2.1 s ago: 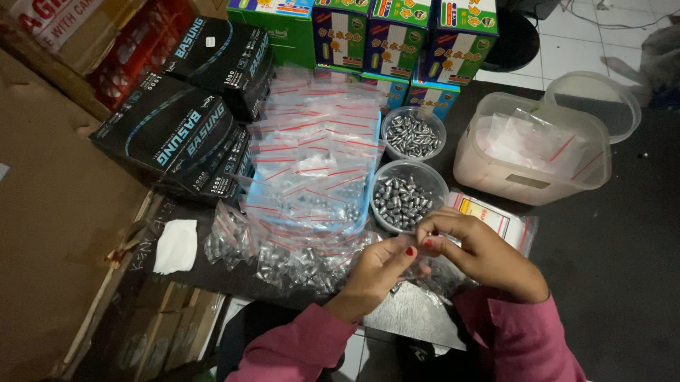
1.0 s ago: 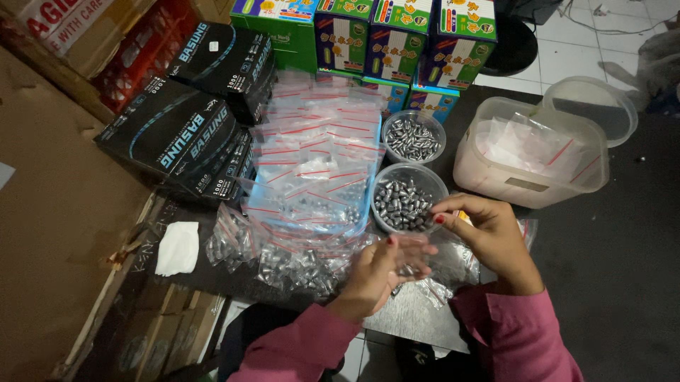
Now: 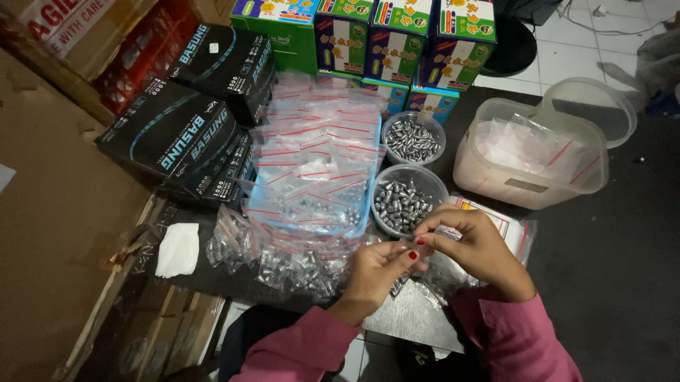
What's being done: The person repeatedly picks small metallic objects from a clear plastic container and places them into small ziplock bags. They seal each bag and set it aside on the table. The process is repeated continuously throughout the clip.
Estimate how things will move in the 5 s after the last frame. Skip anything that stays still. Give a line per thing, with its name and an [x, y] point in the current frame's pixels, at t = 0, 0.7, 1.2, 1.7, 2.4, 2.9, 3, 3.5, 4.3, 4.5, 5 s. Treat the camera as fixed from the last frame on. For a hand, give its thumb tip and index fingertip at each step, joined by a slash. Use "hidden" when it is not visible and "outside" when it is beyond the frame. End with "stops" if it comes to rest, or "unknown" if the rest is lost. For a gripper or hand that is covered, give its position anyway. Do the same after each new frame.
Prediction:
small clear ziplock bag: [412, 258] [413, 261] [414, 257] [370, 229] [375, 230] [381, 240] [385, 242] [395, 249] [366, 226] [366, 223] [383, 232]
pinch of small metal sinkers: hidden hidden hidden hidden hidden [418, 208] [423, 202] [396, 224] hidden hidden hidden
left hand: [416, 255]/[422, 250] [401, 246]/[421, 242] [401, 244]/[428, 243] [343, 216]/[387, 199] [356, 221]/[384, 210] [370, 226]/[395, 223] [378, 228]/[399, 224] [384, 236]/[400, 234] [345, 208]/[373, 201] [345, 206]/[373, 199] [366, 215]/[393, 211]
right hand: [420, 235]/[415, 235] [414, 237]/[406, 236] [428, 219]/[409, 215] [394, 229]/[404, 231] [401, 231]/[406, 233] [420, 212]/[417, 204] [428, 206]/[427, 201] [404, 230]/[399, 221] [385, 230]/[402, 233] [391, 229]/[399, 232] [420, 215]/[412, 213]

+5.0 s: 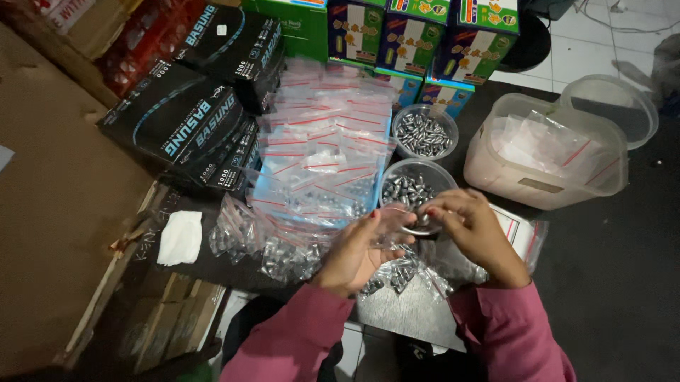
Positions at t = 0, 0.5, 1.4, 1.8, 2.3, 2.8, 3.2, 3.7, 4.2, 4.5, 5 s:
small clear ziplock bag: [391, 228] [401, 235] [377, 218] [378, 217] [384, 225] [402, 237] [413, 238] [419, 230] [421, 223] stops
pinch of small metal sinkers: hidden hidden hidden hidden [431, 203] [412, 218] hidden hidden hidden hidden hidden
left hand: [374, 211]/[402, 207] [388, 219]/[412, 219] [355, 198]/[389, 193] [355, 200]/[388, 195] [365, 204]/[396, 201] [392, 224]/[410, 219] [403, 235]/[419, 220] [421, 246]/[426, 224] [410, 243]/[423, 229] [409, 243]/[425, 228] [407, 235]/[423, 228]
right hand: [429, 212]/[421, 210] [420, 214]/[406, 212] [395, 223]/[413, 229] [409, 225]/[415, 232] [435, 211]/[429, 203] [417, 224]/[415, 215] [422, 230]/[419, 230] [434, 218]/[435, 219] [443, 208]/[441, 208] stops

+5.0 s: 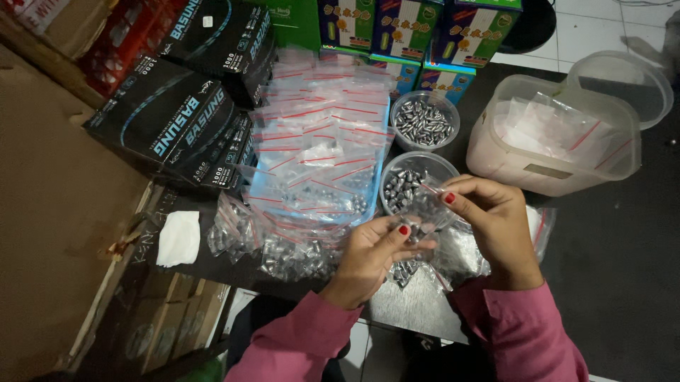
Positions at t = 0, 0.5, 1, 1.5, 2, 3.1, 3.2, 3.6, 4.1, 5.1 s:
small clear ziplock bag: [424, 214] [421, 215] [412, 230] [404, 260] [415, 267] [409, 272] [413, 276] [423, 288] [405, 275] [405, 275]
left hand: [406, 228]/[423, 221] [410, 233]/[416, 217] [411, 235]/[411, 213] [403, 236]/[395, 215] [420, 252]/[418, 252] [411, 267]/[409, 265] [413, 271]/[411, 269] [420, 285]/[416, 285] [389, 252]/[379, 255] [423, 259]/[425, 256]
right hand: [440, 197]/[441, 197] [437, 198]/[436, 197] [429, 225]/[429, 225] [418, 251]/[419, 223] [426, 252]/[437, 229] [427, 268]/[434, 250] [426, 271]/[431, 255] [443, 280]/[436, 264] [436, 285]/[444, 271] [429, 266]/[431, 259]

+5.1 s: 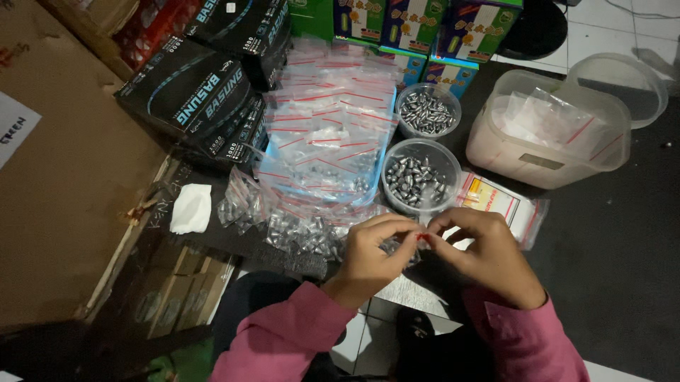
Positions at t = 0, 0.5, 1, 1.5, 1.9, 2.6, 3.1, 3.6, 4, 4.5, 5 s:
small clear ziplock bag: [416, 246] [412, 247] [407, 246] [403, 242] [412, 235] [416, 240] [360, 204] [359, 207] [358, 208] [363, 209] [366, 208]
left hand: [420, 231]/[422, 229] [417, 230]/[424, 227] [414, 227]/[417, 224] [403, 238]/[394, 245] [425, 242]/[422, 205] [426, 248]/[428, 215] [354, 184]/[369, 173] [346, 182]/[381, 175] [345, 182]/[381, 176] [351, 183]/[385, 177] [353, 183]/[387, 177]
right hand: [426, 241]/[428, 235] [419, 240]/[418, 210] [418, 241]/[414, 192] [417, 227]/[419, 198] [426, 231]/[435, 217] [422, 242]/[420, 227] [382, 210]/[401, 180] [395, 209]/[400, 199] [402, 216]/[400, 200] [409, 197]/[402, 186] [411, 194]/[402, 181]

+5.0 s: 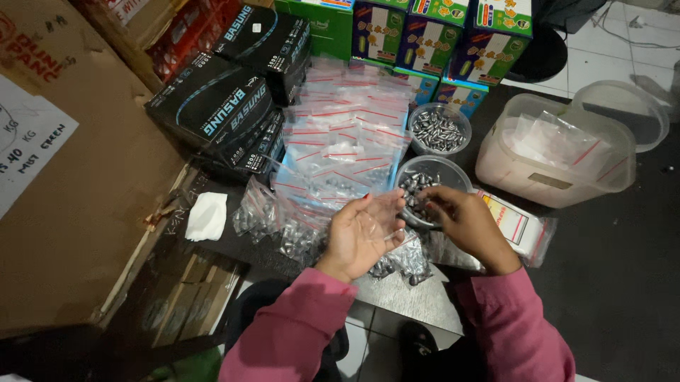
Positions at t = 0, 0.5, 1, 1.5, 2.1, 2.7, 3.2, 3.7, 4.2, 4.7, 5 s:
small clear ziplock bag: [379, 221] [407, 237] [410, 238] [422, 233] [428, 236] [431, 238] [430, 240] [429, 238] [377, 205] [381, 211] [383, 210]
pinch of small metal sinkers: [423, 202] [443, 193] [444, 191] [447, 208] [446, 217] [452, 213] hidden hidden hidden hidden hidden
left hand: [368, 196]/[401, 191] [400, 215]/[430, 214] [402, 214]/[432, 216] [410, 217]/[436, 216] [421, 219]/[440, 222] [424, 222]/[446, 221] [424, 223]/[446, 222] [422, 220]/[441, 221] [360, 184]/[383, 177] [369, 190]/[391, 183] [371, 190]/[394, 184]
right hand: [423, 208]/[415, 195] [440, 198]/[436, 183] [445, 197]/[445, 182] [453, 212]/[447, 201] [453, 222]/[445, 213] [452, 222]/[451, 204] [461, 220]/[459, 196] [453, 215]/[446, 203] [407, 224]/[423, 219] [413, 229]/[416, 218] [414, 228]/[411, 213]

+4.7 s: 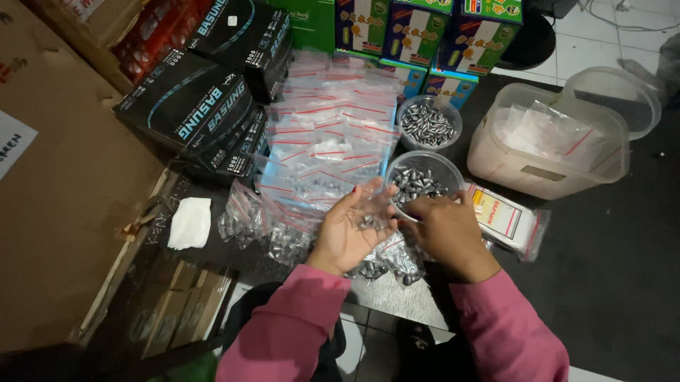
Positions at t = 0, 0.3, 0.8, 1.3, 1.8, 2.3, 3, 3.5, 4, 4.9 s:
small clear ziplock bag: [371, 210] [373, 210] [381, 213] [398, 221] [380, 214] [382, 214] [395, 220] [380, 212] stops
pinch of small metal sinkers: hidden hidden hidden hidden hidden [422, 211] [430, 195] hidden hidden hidden
left hand: [357, 189]/[380, 181] [360, 190]/[383, 182] [371, 195]/[392, 186] [390, 208]/[412, 203] [368, 194]/[391, 186] [370, 194]/[393, 186] [386, 201]/[408, 196] [365, 191]/[388, 182] stops
right hand: [405, 227]/[408, 216] [405, 227]/[402, 211] [424, 197]/[424, 184] [426, 198]/[415, 199] [404, 222]/[418, 223] [425, 218]/[418, 212] [430, 196]/[426, 197] [405, 220]/[420, 222] [403, 223]/[420, 227] [404, 243]/[410, 209]

